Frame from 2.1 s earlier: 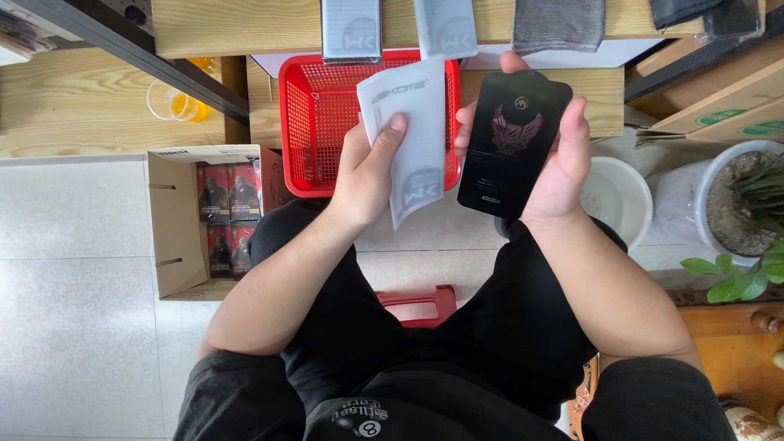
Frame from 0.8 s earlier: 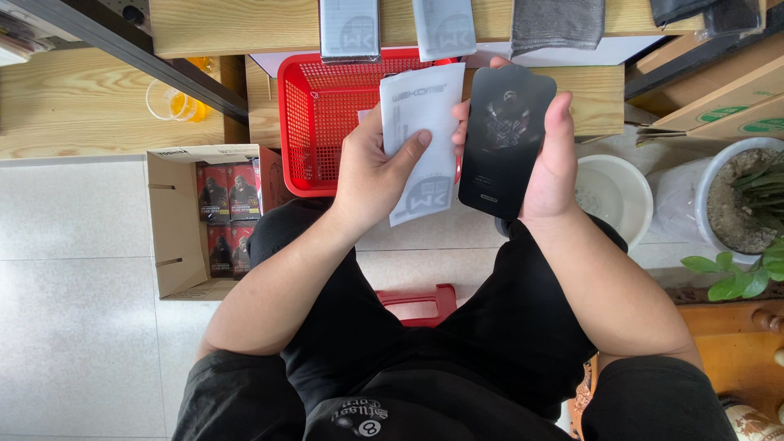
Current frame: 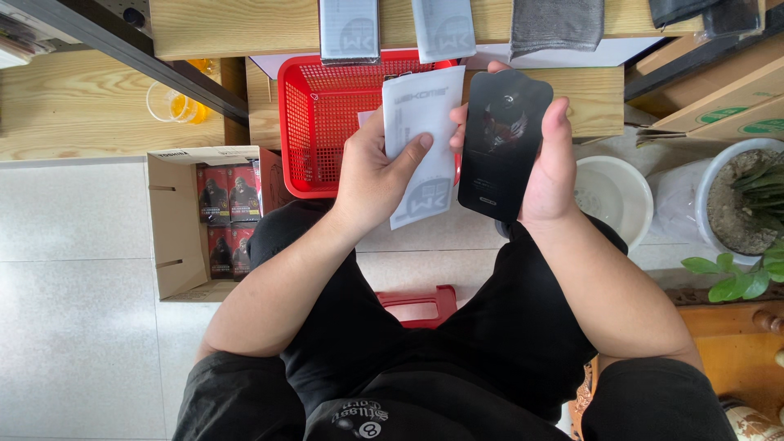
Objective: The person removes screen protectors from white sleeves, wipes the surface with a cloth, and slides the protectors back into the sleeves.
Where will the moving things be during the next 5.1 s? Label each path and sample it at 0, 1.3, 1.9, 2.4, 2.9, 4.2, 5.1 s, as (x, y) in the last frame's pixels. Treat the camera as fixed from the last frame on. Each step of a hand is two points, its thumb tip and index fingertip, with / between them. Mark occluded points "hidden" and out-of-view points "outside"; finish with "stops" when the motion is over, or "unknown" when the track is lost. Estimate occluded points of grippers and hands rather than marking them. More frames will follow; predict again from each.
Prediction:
white protector sleeve: (423, 145) (428, 149) (434, 164) (429, 151) (427, 155) (427, 187) (435, 176)
black screen protector with wing emblem: (502, 145) (509, 148) (507, 148) (546, 115) (522, 109) (443, 125) hidden
left hand: (427, 135)/(423, 108) (439, 149)/(435, 140) (431, 150)/(446, 119) (435, 143)/(436, 140) (434, 150)/(441, 142) (437, 136)/(441, 151) (447, 144)/(443, 142)
right hand: (563, 100)/(487, 72) (561, 131)/(521, 66) (564, 121)/(518, 63) (626, 94)/(624, 34) (612, 71)/(587, 56) (441, 160)/(436, 104) (451, 148)/(455, 125)

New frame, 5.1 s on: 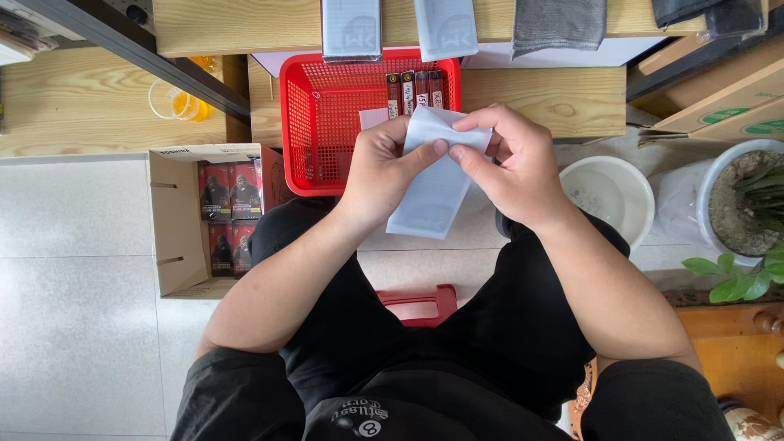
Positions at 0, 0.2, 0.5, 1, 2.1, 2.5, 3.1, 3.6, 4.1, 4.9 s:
white protector sleeve: (437, 174) (442, 170) (441, 165) (435, 166) (450, 168) (455, 182) (428, 180) (376, 131) (391, 42) (358, 12)
left hand: (450, 142)/(446, 140) (451, 145)/(445, 138) (454, 146)/(448, 139) (444, 138)/(437, 130) (442, 135)/(434, 155) (457, 146)/(439, 174) (418, 122)/(416, 152) (314, 46)/(351, 63) (385, 72)/(352, 19) (355, 24)/(339, 4)
right hand: (454, 146)/(458, 123) (460, 142)/(468, 115) (455, 136)/(466, 115) (455, 145)/(468, 102) (449, 135)/(448, 166) (461, 128)/(478, 159) (451, 128)/(455, 150) (400, 185)/(407, 204) (428, 112)/(432, 133) (463, 35)/(472, 50)

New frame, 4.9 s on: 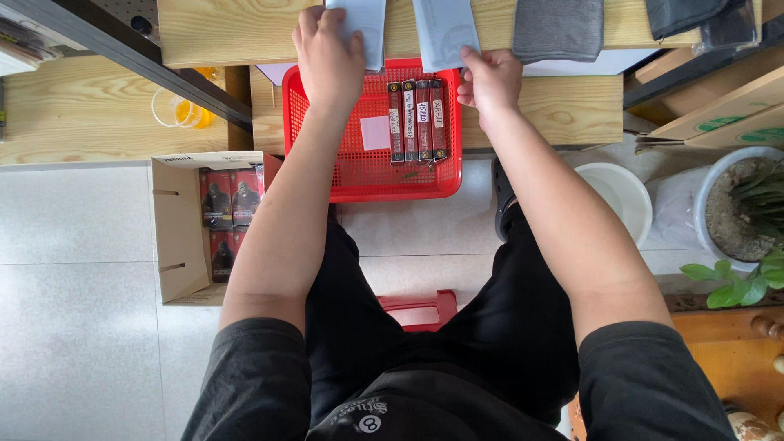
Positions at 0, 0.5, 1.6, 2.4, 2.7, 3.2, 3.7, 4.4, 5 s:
white protector sleeve: (360, 25) (356, 17) (356, 11) (357, 69) (355, 79) (376, 94) (394, 101) (443, 185) (456, 198)
black screen protector with wing emblem: hidden hidden hidden hidden hidden hidden (392, 3) (476, 113) (496, 112)
left hand: (357, 35)/(342, 16) (385, 42)/(335, 23) (386, 47)/(337, 18) (307, 34)/(392, 16) (300, 46)/(402, 42) (322, 69)/(422, 73) (349, 77)/(439, 82) (428, 155)/(481, 159) (450, 175)/(498, 178)
right hand: (463, 47)/(472, 62) (469, 48)/(479, 60) (483, 61)/(484, 52) (421, 138)/(417, 140) (410, 156)/(409, 170) (410, 172)/(403, 178) (424, 168)/(414, 161) (504, 100)/(486, 102) (518, 103)/(476, 70)

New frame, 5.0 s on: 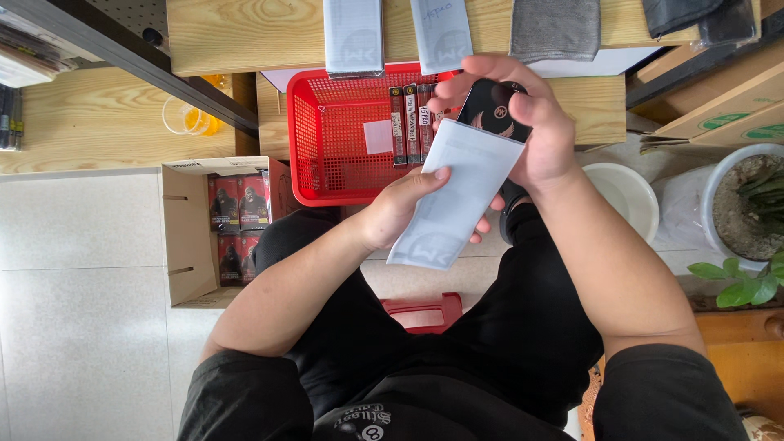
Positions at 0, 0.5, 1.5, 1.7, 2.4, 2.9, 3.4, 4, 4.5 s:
white protector sleeve: (456, 194) (461, 209) (426, 171) (414, 163) (404, 155) (404, 157) (403, 157) (395, 152) (353, 124)
black screen protector with wing emblem: (492, 108) (560, 79) (430, 173) (418, 164) (410, 159) (409, 160) (408, 160) (400, 157) (363, 136)
left hand: (448, 170)/(496, 174) (463, 190)/(505, 198) (395, 127)/(463, 125) (379, 120)/(449, 114) (368, 118)/(440, 110) (365, 116)/(439, 113) (366, 116)/(441, 114) (359, 111)/(410, 95) (310, 93)/(387, 89)
right hand: (513, 99)/(472, 68) (634, 3)/(583, 9) (498, 108)/(501, 89) (513, 119)/(511, 106) (499, 112)/(497, 116) (497, 84)/(487, 115) (452, 110)/(453, 92) (417, 197)/(385, 127) (393, 270)/(346, 219)

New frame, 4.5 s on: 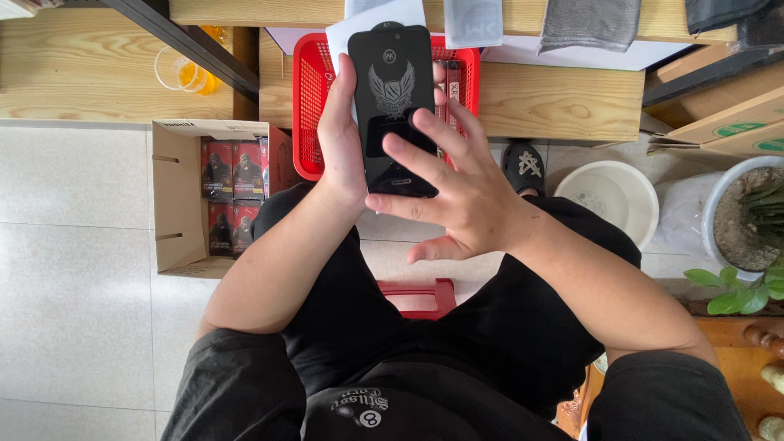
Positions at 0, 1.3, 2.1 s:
white protector sleeve: (385, 96) (376, 93) (427, 130)
black screen protector with wing emblem: (394, 110) (390, 110) (429, 146)
left hand: (341, 55)/(427, 60) (331, 56)/(425, 65) (393, 90)/(466, 90)
right hand: (414, 260)/(366, 201) (403, 263)/(357, 205) (450, 205)/(406, 141)

